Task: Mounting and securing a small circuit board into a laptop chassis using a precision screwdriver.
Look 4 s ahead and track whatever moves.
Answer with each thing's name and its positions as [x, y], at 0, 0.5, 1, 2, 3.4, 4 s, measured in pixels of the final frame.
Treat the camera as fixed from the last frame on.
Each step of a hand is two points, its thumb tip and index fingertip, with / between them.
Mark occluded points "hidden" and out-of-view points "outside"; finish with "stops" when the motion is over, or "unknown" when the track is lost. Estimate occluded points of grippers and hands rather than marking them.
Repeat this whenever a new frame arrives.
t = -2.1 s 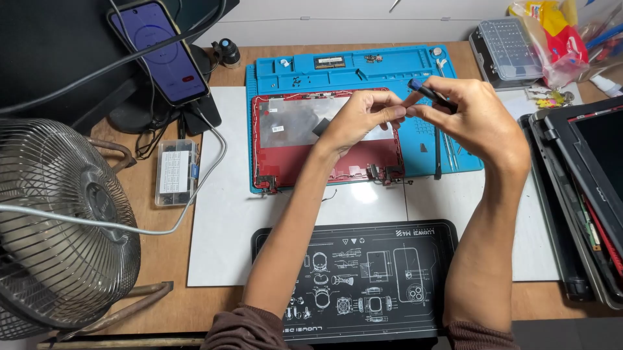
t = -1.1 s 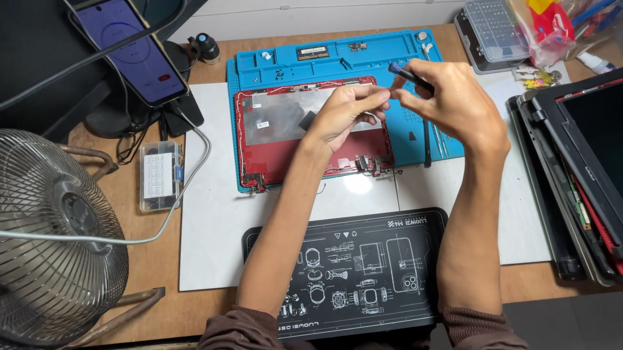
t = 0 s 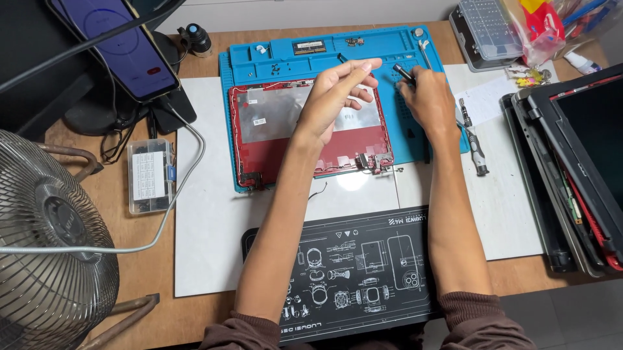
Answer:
black precision screwdriver with blue cap: [411, 80] [417, 91] [417, 87] [434, 112] [423, 123] [424, 129]
left hand: [367, 64]/[381, 62] [361, 63]/[375, 61] [361, 63]/[375, 60] [427, 125]/[429, 131] [418, 133]/[423, 140] [422, 144]/[413, 138]
right hand: [401, 84]/[413, 92] [405, 100]/[412, 107] [404, 102]/[414, 107] [438, 108]/[444, 98] [426, 120]/[438, 117] [434, 125]/[441, 115]

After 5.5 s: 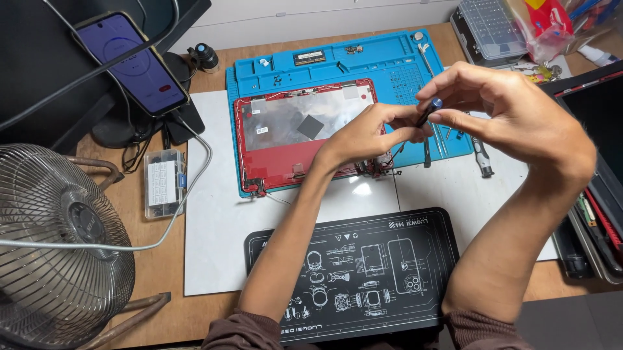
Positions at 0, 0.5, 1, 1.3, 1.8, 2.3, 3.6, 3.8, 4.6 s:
black precision screwdriver with blue cap: [417, 125] [416, 128] [413, 131] [412, 126] [378, 92] [346, 77] stops
left hand: [426, 133]/[436, 133] [420, 138]/[429, 139] [425, 149]/[420, 139] [415, 136]/[418, 135] [392, 102]/[390, 95] [332, 67]/[331, 67] [332, 64]/[334, 61] stops
right hand: [432, 116]/[419, 98] [433, 120]/[422, 105] [422, 124]/[419, 113] [425, 116]/[412, 95] [434, 100]/[431, 79] [421, 102]/[425, 80] [459, 45]/[454, 74] [441, 54]/[444, 68] [415, 81]/[422, 77]

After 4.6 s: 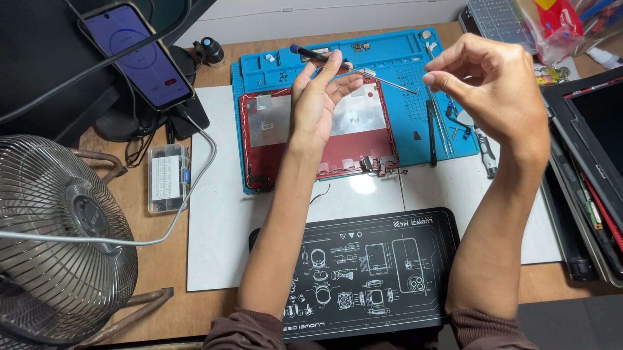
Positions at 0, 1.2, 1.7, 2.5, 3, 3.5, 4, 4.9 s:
left hand: [338, 56]/[338, 56] [332, 56]/[333, 55] [335, 57]/[335, 55] [332, 56]/[333, 55] [332, 56]/[333, 54] [341, 58]/[344, 52] [349, 59]/[354, 55] [354, 62]/[357, 57]
right hand: [423, 77]/[431, 72] [443, 124]/[439, 127] [451, 108]/[449, 113] [430, 100]/[419, 106] [421, 107]/[414, 108] [437, 96]/[431, 97] [424, 107]/[417, 112] [420, 111]/[416, 113]

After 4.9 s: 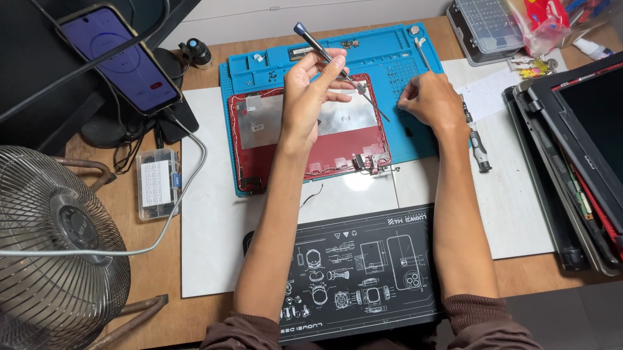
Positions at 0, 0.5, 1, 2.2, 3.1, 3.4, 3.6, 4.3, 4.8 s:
black precision screwdriver with blue cap: [342, 72] [340, 71] [346, 76] [394, 114] [395, 113] [397, 115] [397, 117] [399, 115] [403, 132]
left hand: [341, 59]/[344, 54] [341, 58]/[345, 54] [348, 64]/[353, 57] [402, 122]/[411, 120] [400, 124]/[402, 128] [404, 127]/[408, 128] [403, 128]/[408, 132] [401, 127]/[405, 132] [402, 139]/[410, 145]
right hand: [410, 106]/[406, 108] [408, 106]/[406, 108] [412, 95]/[409, 103] [400, 99]/[403, 85] [406, 105]/[406, 91] [409, 107]/[410, 93] [410, 109]/[415, 97] [411, 108]/[417, 95] [412, 129]/[419, 120]

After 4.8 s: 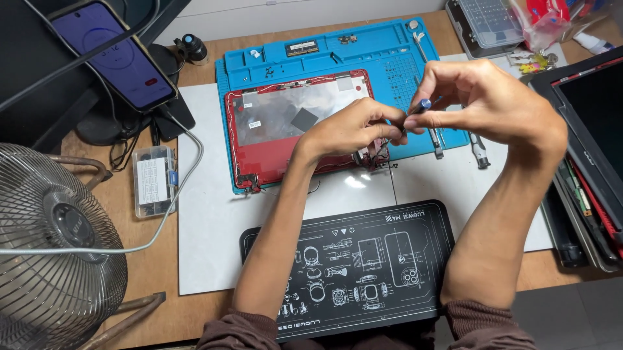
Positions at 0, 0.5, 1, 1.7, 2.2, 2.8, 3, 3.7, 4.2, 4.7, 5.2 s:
black precision screwdriver with blue cap: [402, 129] [399, 130] [397, 131] [395, 133] [389, 135] [398, 129] [399, 130] [398, 130] [394, 130] stops
left hand: [401, 136]/[410, 142] [405, 145]/[410, 136] [399, 141]/[417, 143] [387, 137]/[411, 146] [390, 144]/[403, 143] [405, 143]/[407, 142] [411, 146]/[404, 134] [414, 152]/[407, 129] [410, 152]/[400, 134] [388, 134]/[382, 138] [396, 150]/[399, 139]
right hand: [412, 126]/[418, 117] [408, 135]/[397, 125] [406, 133]/[401, 123] [406, 127]/[411, 121] [408, 127]/[384, 125] [423, 125]/[409, 111] [416, 133]/[399, 119] [411, 133]/[396, 124] [408, 133]/[393, 121] [410, 124]/[398, 110] [408, 126]/[392, 118]

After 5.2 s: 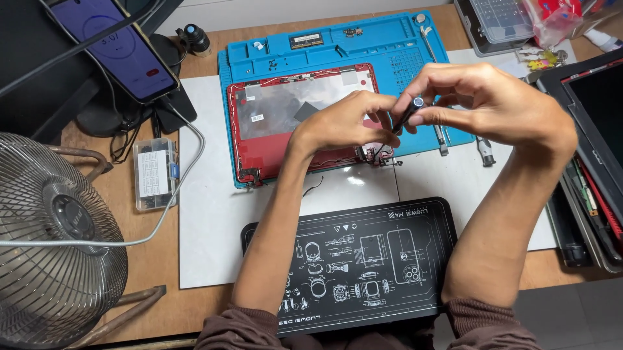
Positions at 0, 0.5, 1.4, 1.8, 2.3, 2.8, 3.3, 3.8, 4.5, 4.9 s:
black precision screwdriver with blue cap: [398, 127] [378, 92] [347, 53] [346, 53] [341, 54] [332, 61] [343, 76] [340, 93] [344, 93] [332, 100]
left hand: [400, 146]/[404, 135] [383, 104]/[391, 100] [332, 55]/[334, 47] [332, 54]/[336, 45] [328, 50]/[330, 42] [328, 47]/[337, 33] [352, 74]/[359, 65] [345, 100]/[345, 88] [349, 100]/[353, 96] [334, 110]/[335, 98]
right hand: [415, 121]/[398, 112] [428, 78]/[424, 54] [400, 56]/[415, 40] [409, 47]/[414, 42] [417, 44]/[422, 39] [420, 48]/[425, 45] [419, 54]/[422, 60] [412, 84]/[413, 85] [408, 91]/[409, 90] [417, 85]/[415, 89]

